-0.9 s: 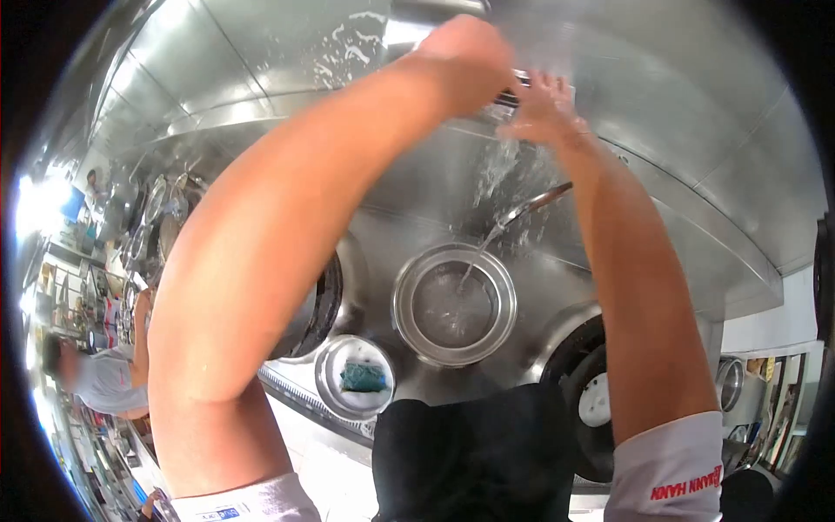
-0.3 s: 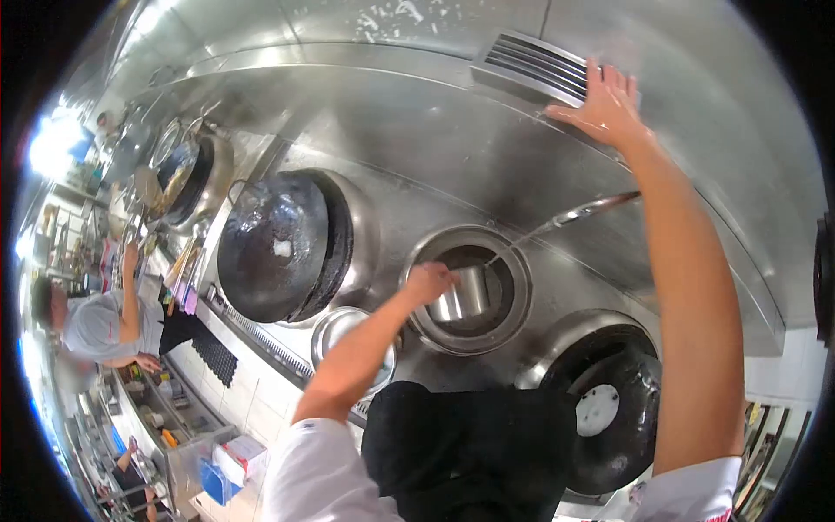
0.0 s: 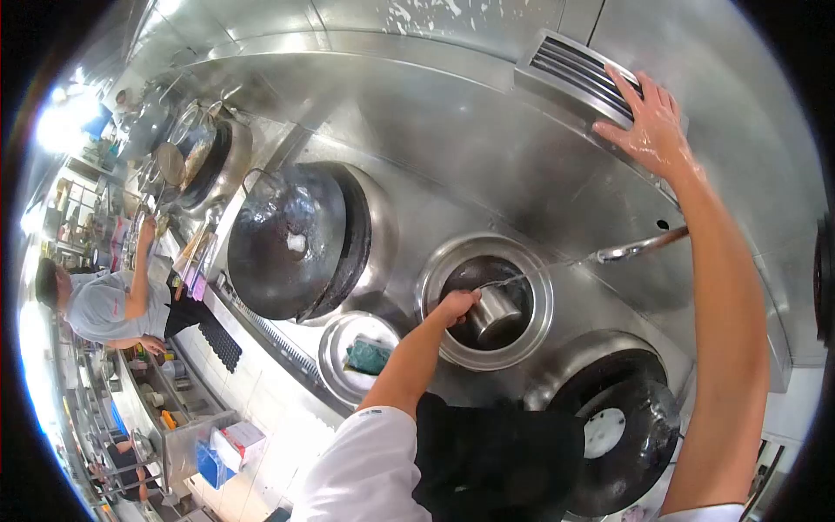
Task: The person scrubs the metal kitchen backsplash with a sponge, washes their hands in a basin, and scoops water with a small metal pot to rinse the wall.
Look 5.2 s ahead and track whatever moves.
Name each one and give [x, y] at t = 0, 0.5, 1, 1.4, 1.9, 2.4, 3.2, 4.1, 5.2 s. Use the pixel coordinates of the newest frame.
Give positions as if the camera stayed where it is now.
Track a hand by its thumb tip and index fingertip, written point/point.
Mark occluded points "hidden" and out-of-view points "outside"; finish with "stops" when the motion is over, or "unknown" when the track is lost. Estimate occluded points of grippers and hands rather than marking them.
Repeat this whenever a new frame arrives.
small metal pot: [493, 312] [483, 269] hidden hidden hidden hidden hidden hidden [509, 291]
right hand: [603, 120]/[610, 63] [604, 121]/[615, 62] [606, 122]/[621, 65] [622, 134]/[616, 70] [757, 302]/[759, 283] outside outside outside outside

